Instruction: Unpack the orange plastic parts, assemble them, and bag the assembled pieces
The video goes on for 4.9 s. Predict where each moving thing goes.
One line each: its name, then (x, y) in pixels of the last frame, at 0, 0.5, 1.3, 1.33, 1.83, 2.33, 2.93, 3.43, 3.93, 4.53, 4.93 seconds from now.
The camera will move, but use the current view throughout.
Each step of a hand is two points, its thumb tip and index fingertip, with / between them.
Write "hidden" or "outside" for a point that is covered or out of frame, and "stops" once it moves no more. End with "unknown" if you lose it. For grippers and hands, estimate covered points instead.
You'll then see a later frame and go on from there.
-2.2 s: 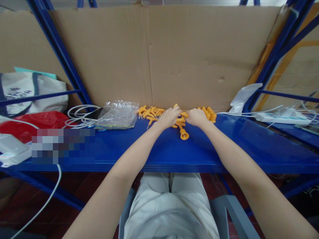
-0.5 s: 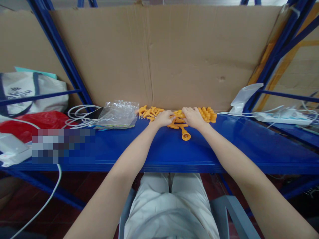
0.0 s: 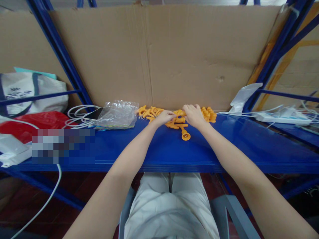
orange corkscrew T-handle: (171, 114) (170, 118) (160, 111) (160, 111) (153, 108) (153, 110) (153, 110) hidden hidden hidden hidden
orange bell-shaped corkscrew base: (183, 113) (192, 109) (210, 122) stops
orange corkscrew T-handle: hidden hidden hidden hidden hidden hidden hidden hidden (168, 118) (170, 110) (181, 102)
orange bell-shaped corkscrew base: hidden hidden (168, 117) (168, 117) (168, 117) (168, 117) (168, 117) (168, 117) (167, 118) (164, 111) (181, 110)
left hand: (177, 116)/(173, 120) (177, 113)/(177, 120) (162, 113)/(162, 112) (161, 113)/(160, 112) (155, 111)/(157, 109) (157, 118)/(158, 110) (161, 120)/(162, 121) (161, 122)/(165, 118) (166, 120)/(171, 115) (163, 110)/(165, 109) (178, 112)/(181, 111)
right hand: (186, 113)/(182, 111) (193, 109)/(190, 106) (209, 118)/(211, 114) (210, 118)/(211, 114) (213, 116)/(212, 113) (202, 108)/(200, 108) (179, 123)/(176, 123) (176, 126)/(172, 125) (176, 127)/(170, 125) (175, 125)/(172, 123) (181, 105)/(176, 104)

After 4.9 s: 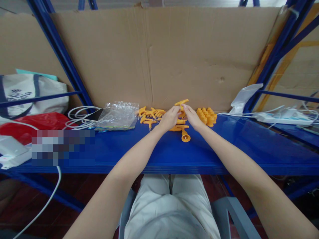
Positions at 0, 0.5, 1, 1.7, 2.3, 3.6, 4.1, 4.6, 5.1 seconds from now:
orange corkscrew T-handle: (181, 103) (168, 103) (172, 118) (175, 118) (174, 120) (172, 119) (171, 119) (169, 116) (166, 112)
orange bell-shaped corkscrew base: (181, 111) (179, 111) (181, 116) (182, 117) (182, 119) (220, 109) (218, 123) (217, 122) hidden
left hand: (178, 113)/(182, 112) (174, 112)/(179, 110) (174, 118)/(176, 117) (177, 118)/(179, 116) (176, 119)/(176, 120) (174, 121)/(173, 123) (175, 121)/(172, 123) (170, 119)/(173, 120) (168, 116)/(172, 117)
right hand: (181, 106)/(176, 105) (178, 109)/(178, 110) (179, 118)/(176, 115) (183, 118)/(179, 116) (180, 120)/(178, 120) (213, 110)/(216, 109) (211, 119)/(216, 118) (215, 113)/(216, 111) (203, 109)/(202, 110)

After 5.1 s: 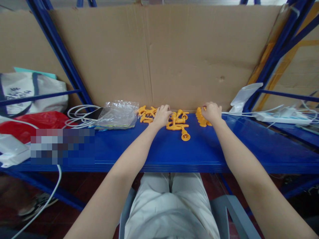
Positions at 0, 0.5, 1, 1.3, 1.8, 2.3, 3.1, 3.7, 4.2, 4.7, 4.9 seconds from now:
orange corkscrew T-handle: (165, 111) (161, 106) (155, 109) (155, 109) (155, 109) (155, 109) hidden hidden hidden hidden hidden
orange corkscrew T-handle: (174, 127) (174, 127) (174, 127) (174, 127) (174, 127) (174, 127) (170, 126) (169, 121) (171, 117) (172, 115) (173, 116)
orange bell-shaped corkscrew base: (174, 116) (174, 116) (174, 116) (174, 116) (174, 116) (174, 116) (170, 116) (176, 114) (181, 113) stops
left hand: (168, 115)/(172, 116) (161, 112)/(163, 109) (159, 116)/(158, 113) (157, 114)/(158, 112) (157, 115)/(155, 117) (156, 115)/(153, 115) (173, 122)/(168, 124) (171, 121)/(170, 121) (172, 118)/(174, 117) stops
right hand: (203, 108)/(202, 109) (200, 109)/(198, 110) (192, 113)/(190, 114) (180, 119)/(176, 115) (179, 125)/(170, 123) (176, 126)/(167, 121) (180, 123)/(175, 119) (186, 122)/(183, 122) (183, 109)/(182, 110) (182, 114)/(181, 113) (182, 117)/(181, 114)

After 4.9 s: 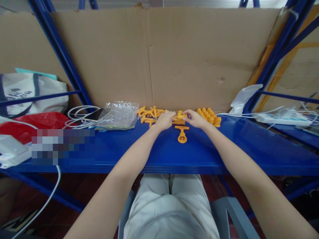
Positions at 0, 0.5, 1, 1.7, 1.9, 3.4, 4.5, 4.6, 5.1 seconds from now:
orange corkscrew T-handle: (173, 117) (174, 117) (174, 118) (173, 119) (173, 119) (161, 112) (151, 109) stops
orange bell-shaped corkscrew base: (182, 116) (183, 117) (183, 119) (182, 117) (182, 119) (213, 124) (212, 127) hidden hidden
left hand: (172, 118)/(175, 118) (173, 119)/(175, 119) (176, 120)/(177, 120) (175, 119)/(175, 119) (175, 119)/(174, 120) (164, 114)/(167, 114) (156, 117)/(155, 112) (156, 117)/(154, 113) (153, 117)/(154, 114)
right hand: (182, 118)/(181, 115) (182, 120)/(180, 116) (182, 121)/(179, 118) (182, 119)/(179, 116) (181, 119)/(178, 117) (207, 123)/(212, 119) (200, 115)/(202, 114) (194, 116)/(195, 116) (183, 128)/(183, 128)

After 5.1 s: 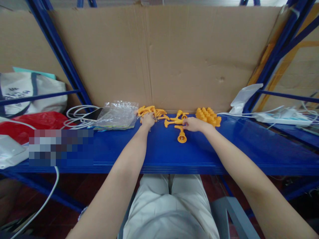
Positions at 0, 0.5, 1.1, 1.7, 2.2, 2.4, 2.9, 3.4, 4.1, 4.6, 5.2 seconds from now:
orange corkscrew T-handle: (167, 123) (167, 123) (167, 119) (171, 114) (173, 112) (173, 113) (173, 112) (175, 111) (172, 108) (175, 114) (174, 115)
orange bell-shaped corkscrew base: (179, 122) (179, 122) (177, 118) (181, 112) (182, 111) (182, 111) (183, 111) (186, 112) (186, 116) (187, 119) (184, 118)
left hand: (152, 117)/(154, 113) (159, 114)/(162, 113) (167, 120)/(169, 120) (169, 117)/(174, 116) (173, 113)/(175, 114) (173, 113)/(175, 113) (173, 112)/(175, 112) (179, 113)/(182, 111) (177, 116)/(180, 116) (180, 116)/(186, 107) (172, 116)/(178, 114)
right hand: (183, 128)/(183, 128) (185, 128)/(183, 128) (183, 125)/(181, 126) (187, 114)/(183, 117) (183, 104)/(187, 114) (182, 106)/(187, 115) (184, 109)/(187, 112) unknown

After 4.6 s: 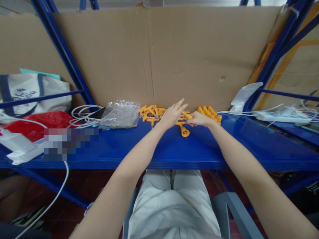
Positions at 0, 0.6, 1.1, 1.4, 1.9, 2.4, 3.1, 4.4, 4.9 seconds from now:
orange corkscrew T-handle: (176, 113) (175, 114) (176, 115) (176, 114) (173, 117) (171, 113) (167, 115) (160, 111) (159, 109)
orange bell-shaped corkscrew base: (188, 117) (186, 116) (185, 117) (185, 115) (181, 118) (180, 115) (184, 114) (222, 116) hidden
left hand: (182, 115)/(188, 106) (174, 114)/(179, 113) (174, 115)/(181, 114) (175, 113)/(181, 113) (172, 119)/(176, 118) (169, 113)/(175, 112) (166, 118)/(169, 116) (160, 112)/(162, 111) (160, 118)/(164, 111)
right hand: (187, 123)/(190, 124) (185, 120)/(185, 121) (184, 122)/(184, 123) (185, 118)/(184, 121) (184, 118)/(184, 118) (178, 116)/(179, 115) (186, 114)/(184, 114) (217, 110)/(219, 110) (189, 116)/(188, 116)

